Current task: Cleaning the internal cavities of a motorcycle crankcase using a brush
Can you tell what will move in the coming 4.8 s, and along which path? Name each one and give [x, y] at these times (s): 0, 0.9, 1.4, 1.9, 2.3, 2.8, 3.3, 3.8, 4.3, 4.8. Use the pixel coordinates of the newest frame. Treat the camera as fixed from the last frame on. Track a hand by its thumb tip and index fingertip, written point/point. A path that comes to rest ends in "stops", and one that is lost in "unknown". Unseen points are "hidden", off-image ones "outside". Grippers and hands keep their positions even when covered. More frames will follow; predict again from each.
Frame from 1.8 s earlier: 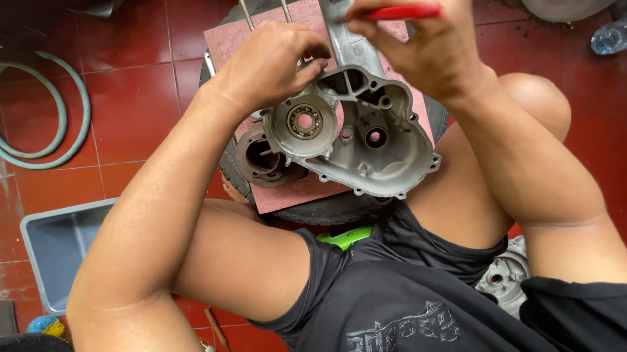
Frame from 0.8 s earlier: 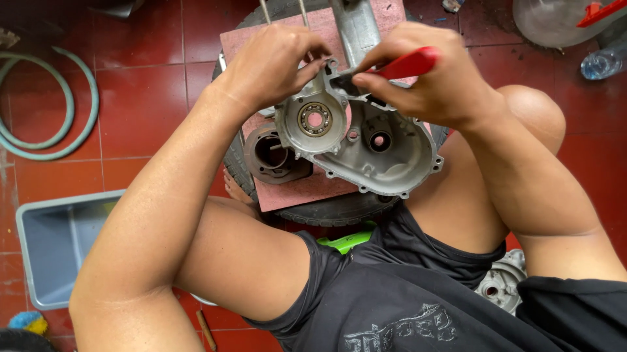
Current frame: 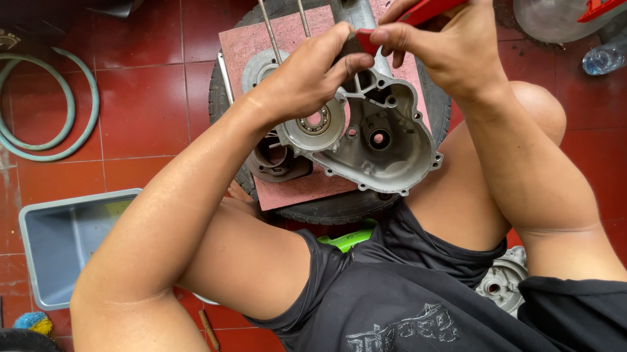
red-handled paintbrush: [404, 21] [391, 37] [388, 56] [364, 78] [368, 72] [400, 42] [416, 20] [426, 92] [451, 119] [403, 136]
left hand: [370, 59]/[358, 60] [345, 86]/[337, 90] [337, 85]/[324, 80] [310, 55]/[303, 57] [301, 45]/[289, 38] [311, 61]/[306, 53] [342, 75]/[339, 59] [350, 83]/[346, 58] [349, 78]/[336, 65] [338, 75]/[331, 66]
right hand: [370, 32]/[384, 27] [357, 56]/[368, 48] [357, 70]/[367, 60] [347, 85]/[356, 79] [342, 86]/[352, 78] [368, 49]/[382, 42] [397, 41]/[396, 35] [413, 104]/[407, 90] [427, 119]/[427, 117] [399, 137]/[388, 132]

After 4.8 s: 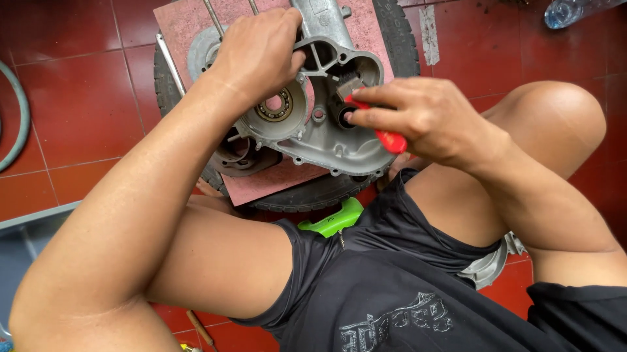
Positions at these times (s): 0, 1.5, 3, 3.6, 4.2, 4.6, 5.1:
red-handled paintbrush: [370, 117] [344, 140] [347, 128] [343, 130] [341, 125] [356, 121] [338, 135]
left hand: [294, 52]/[284, 42] [293, 61]/[296, 35] [289, 61]/[292, 37] stops
right hand: [365, 120]/[353, 115] [350, 141]/[354, 141] [337, 143]/[335, 140] [331, 141]/[336, 136] [334, 141]/[344, 138] [338, 136]/[339, 131] [323, 144]/[330, 136]

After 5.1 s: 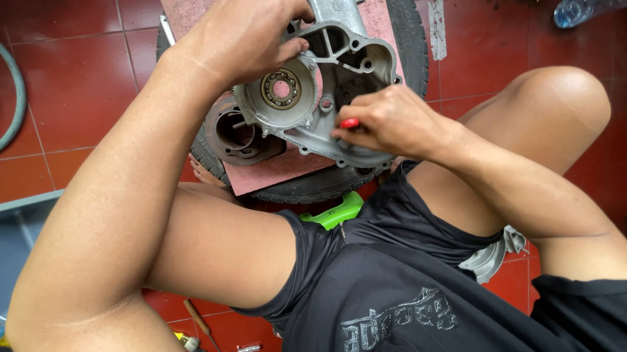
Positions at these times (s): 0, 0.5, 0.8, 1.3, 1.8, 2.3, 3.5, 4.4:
red-handled paintbrush: [348, 125] [343, 133] [357, 131] [371, 99] [361, 124] [356, 138] [335, 158] [345, 123]
right hand: [332, 134]/[339, 126] [329, 143]/[332, 134] [344, 138]/[344, 136] [346, 101]/[351, 93] [342, 131]/[342, 125] [340, 145]/[337, 140] [335, 152]/[320, 152] [352, 108]/[342, 110]

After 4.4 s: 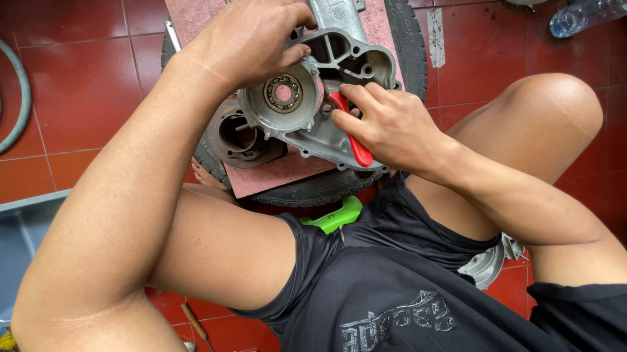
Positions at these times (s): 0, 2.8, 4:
red-handled paintbrush: [349, 125] outside outside
grey metal crankcase half: [327, 90] [341, 75] [343, 78]
left hand: [306, 51]/[310, 27] [316, 41]/[325, 8] [320, 39]/[327, 14]
right hand: [356, 110]/[345, 112] outside [407, 13]/[404, 34]

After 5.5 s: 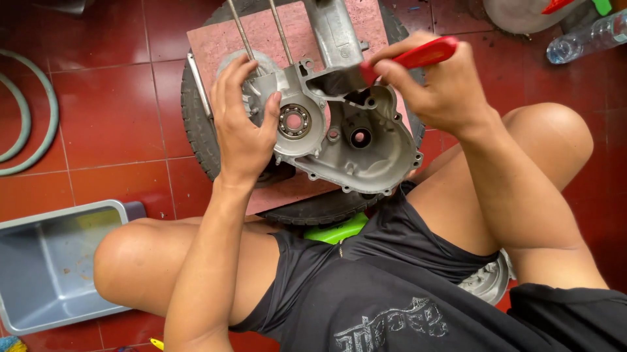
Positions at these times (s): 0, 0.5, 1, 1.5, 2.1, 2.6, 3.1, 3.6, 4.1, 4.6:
red-handled paintbrush: [394, 62] [386, 104] [451, 34] [432, 92] [399, 137] [406, 90] [466, 74] [544, 47] [560, 30] [477, 41]
grey metal crankcase half: [334, 115] [339, 112] [337, 114] [369, 100] [392, 85] [409, 85] [424, 91] [455, 95] [453, 87] [387, 99]
left hand: [276, 91]/[255, 64] [274, 85]/[252, 62] [277, 89]/[263, 106] [320, 88]/[298, 80] [354, 75]/[335, 51] [326, 38]/[353, 45] [365, 79]/[372, 85] [398, 102]/[384, 99] [380, 112]/[363, 102] [337, 118]/[323, 108]
right hand: [379, 63]/[369, 62] [371, 118]/[360, 107] [448, 36]/[430, 30] [407, 72]/[414, 53] [354, 139]/[365, 98] [368, 124]/[379, 72] [422, 105]/[441, 71] [495, 44]/[514, 33] [525, 33]/[513, 14] [457, 51]/[430, 12]

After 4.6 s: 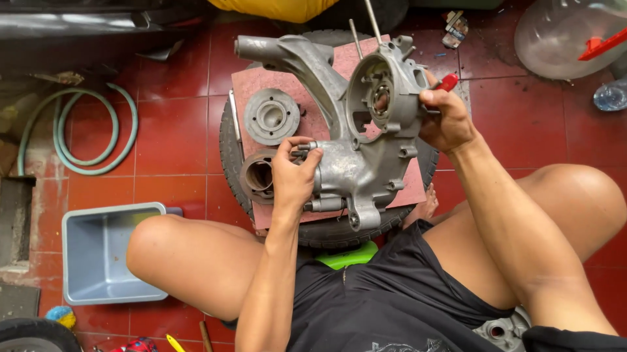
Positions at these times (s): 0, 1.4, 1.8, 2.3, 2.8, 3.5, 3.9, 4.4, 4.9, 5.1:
red-handled paintbrush: [441, 90] [464, 108] [432, 121] [412, 114] [340, 153] [363, 128] [412, 77] [405, 87] stops
grey metal crankcase half: [364, 135] [386, 146] [359, 146] [338, 152] [314, 154] [322, 146] [316, 144] [345, 151] stops
left hand: [322, 149]/[313, 140] [341, 144]/[359, 137] [317, 130]/[334, 130] [292, 138]/[312, 135] [268, 148]/[284, 148] [302, 172]/[297, 169] [296, 166]/[293, 158] [372, 128]/[357, 127] [383, 128]/[377, 133] [383, 122]/[376, 130]
right hand: [420, 98]/[402, 66] [431, 116]/[444, 125] [408, 131]/[418, 132] [396, 125]/[410, 131] [329, 150]/[331, 155] [346, 136]/[352, 137] [417, 81]/[399, 72] [381, 97]/[395, 94] [386, 97]/[399, 90] [386, 96]/[396, 88]

